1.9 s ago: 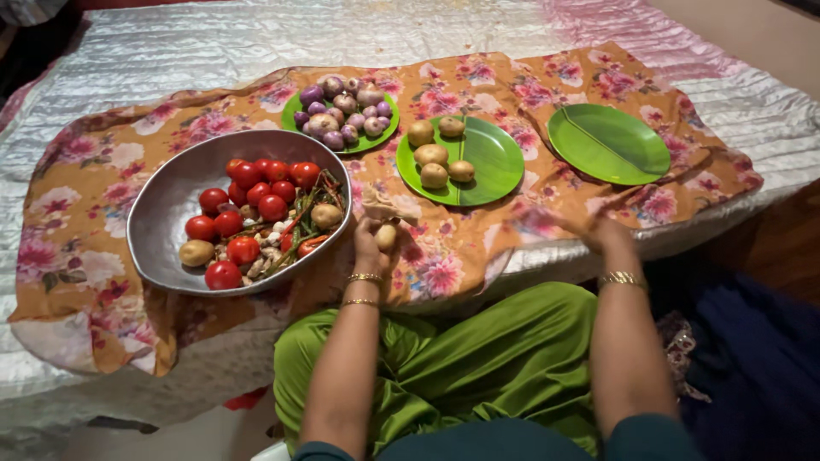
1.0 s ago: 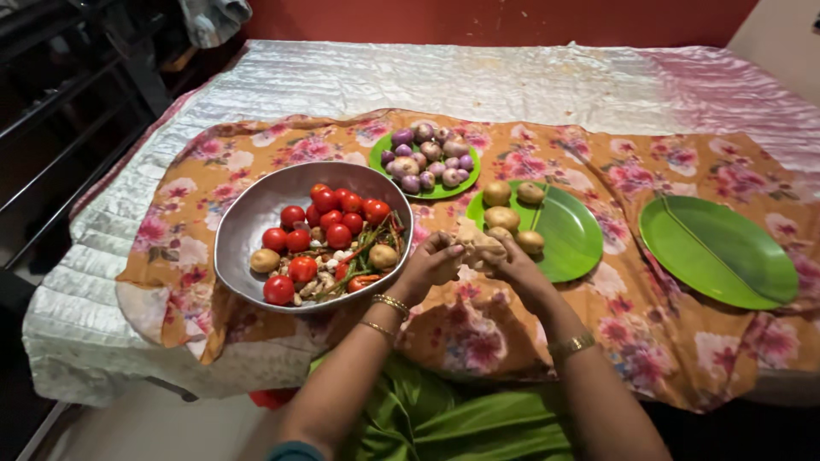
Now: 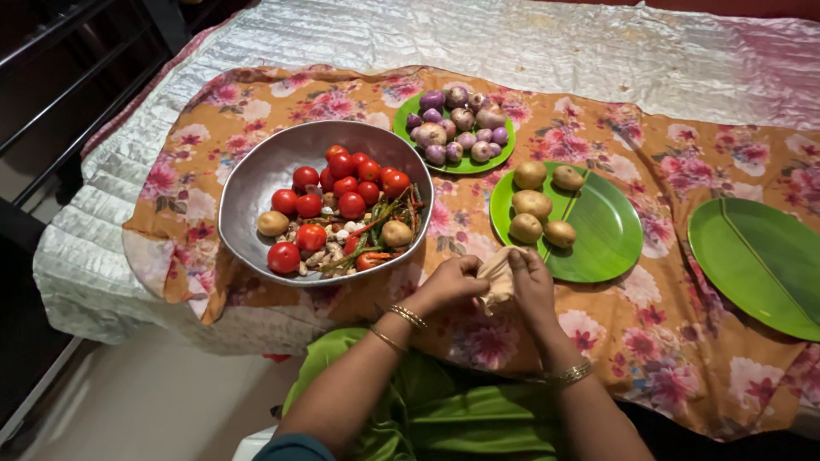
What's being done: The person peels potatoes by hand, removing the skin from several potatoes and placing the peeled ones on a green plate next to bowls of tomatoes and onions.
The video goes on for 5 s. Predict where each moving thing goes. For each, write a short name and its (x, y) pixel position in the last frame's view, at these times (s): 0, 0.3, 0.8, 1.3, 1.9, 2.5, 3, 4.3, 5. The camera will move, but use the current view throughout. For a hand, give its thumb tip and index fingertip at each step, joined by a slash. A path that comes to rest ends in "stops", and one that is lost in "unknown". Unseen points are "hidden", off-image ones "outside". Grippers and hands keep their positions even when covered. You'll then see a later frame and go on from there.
small brown potato: (450, 261) (448, 259) (445, 258) (458, 271) (482, 275) (507, 279) (502, 279) (473, 272) (467, 297)
small beige wiping cloth: (497, 278) (505, 280) (523, 264) (483, 259) (489, 272) (516, 268) (512, 265) (487, 287) (489, 276)
left hand: (489, 286)/(490, 282) (485, 294)/(491, 283) (466, 255)/(459, 246) (447, 237)/(462, 230) (460, 254)/(479, 231) (516, 302)/(512, 264) (509, 293)/(501, 258) (478, 281)/(477, 255) (449, 273)/(464, 266)
right hand: (513, 253)/(505, 253) (523, 250)/(511, 255) (561, 240)/(546, 242) (511, 266)/(496, 263) (478, 275)/(487, 254) (533, 257)/(513, 264) (532, 259)/(513, 266) (493, 256)/(489, 258) (523, 247)/(507, 245)

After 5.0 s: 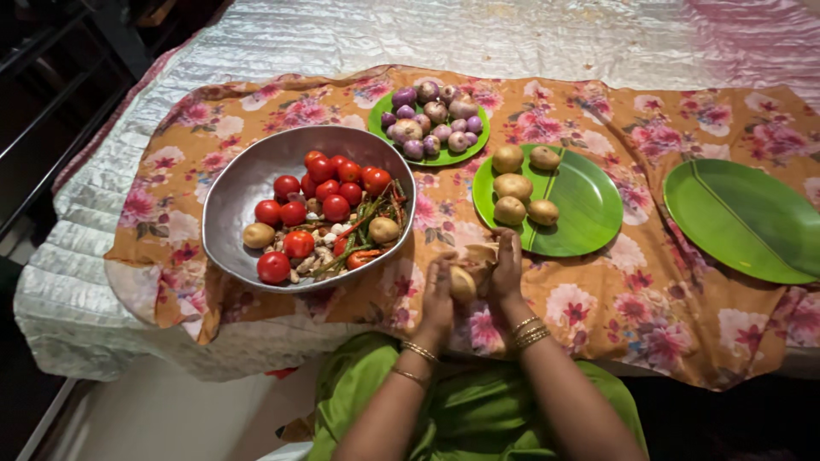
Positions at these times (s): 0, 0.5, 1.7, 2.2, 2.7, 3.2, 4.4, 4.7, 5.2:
small brown potato: (461, 283) (451, 266) (476, 250) (486, 249) (460, 227) (465, 236) (470, 234) (476, 230) (469, 227)
small beige wiping cloth: (480, 260) (475, 247) (477, 288) (485, 282) (468, 265) (467, 269) (472, 268) (477, 267) (467, 270)
left hand: (442, 261)/(455, 253) (433, 270)/(449, 251) (456, 251)/(467, 240) (468, 256)/(469, 236) (445, 207)/(464, 217) (456, 217)/(463, 206) (465, 224)/(463, 235) (479, 238)/(465, 237) (453, 216)/(470, 212)
right hand: (510, 228)/(495, 228) (483, 235)/(493, 224) (464, 261)/(477, 227) (503, 232)/(487, 239) (480, 217)/(477, 221) (461, 224)/(457, 217) (476, 220)/(474, 203) (493, 211)/(476, 221) (467, 224)/(480, 198)

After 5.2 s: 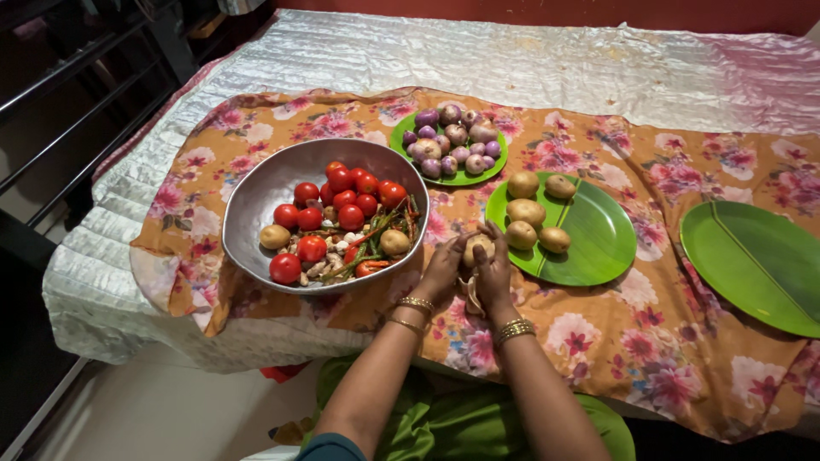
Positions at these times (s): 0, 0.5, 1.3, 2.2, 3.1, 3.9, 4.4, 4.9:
small brown potato: (478, 250) (479, 253) (475, 253) (482, 263) (491, 259) (485, 259) (467, 255) (481, 253)
left hand: (463, 238)/(481, 236) (488, 272)/(485, 239) (468, 245)/(469, 225) (471, 248)/(482, 244) (488, 282)/(489, 242) (480, 265)/(478, 239) (465, 244)/(467, 237) (476, 258)/(478, 244)
right hand: (477, 246)/(491, 223) (500, 238)/(486, 241) (471, 247)/(473, 238) (510, 237)/(498, 255) (507, 239)/(502, 240) (514, 240)/(501, 244) (468, 246)/(468, 237) (510, 241)/(492, 243)

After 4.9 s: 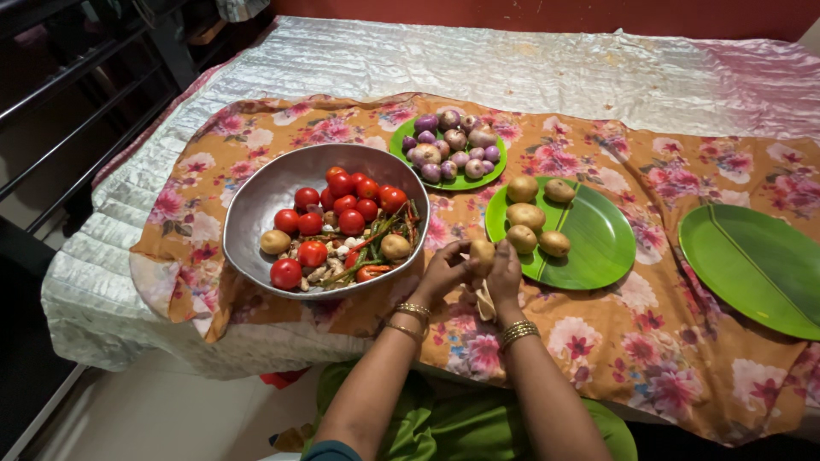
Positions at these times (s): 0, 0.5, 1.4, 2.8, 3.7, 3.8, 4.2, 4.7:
small brown potato: (480, 256) (469, 254) (462, 269) (485, 257) (476, 267) (477, 270) (476, 270) (471, 252)
left hand: (475, 262)/(477, 247) (461, 246)/(469, 239) (454, 238)/(470, 238) (486, 272)/(486, 248) (481, 261)/(482, 258) (485, 271)/(480, 262) (486, 269)/(480, 258) (456, 238)/(454, 237)
right hand: (509, 244)/(491, 247) (465, 252)/(478, 227) (478, 254)/(466, 250) (507, 244)/(486, 242) (488, 244)/(490, 250) (491, 244)/(488, 253) (495, 243)/(487, 254) (480, 254)/(469, 237)

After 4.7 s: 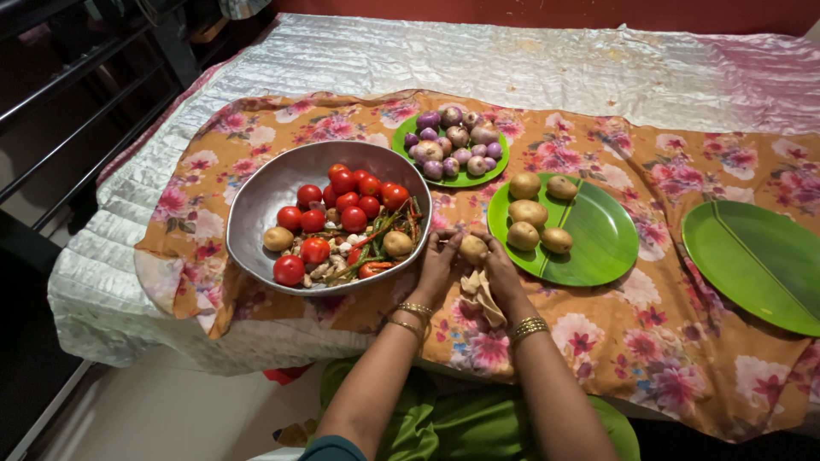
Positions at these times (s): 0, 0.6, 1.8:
left hand: (458, 236)/(456, 234) (470, 251)/(466, 238) (476, 262)/(466, 255)

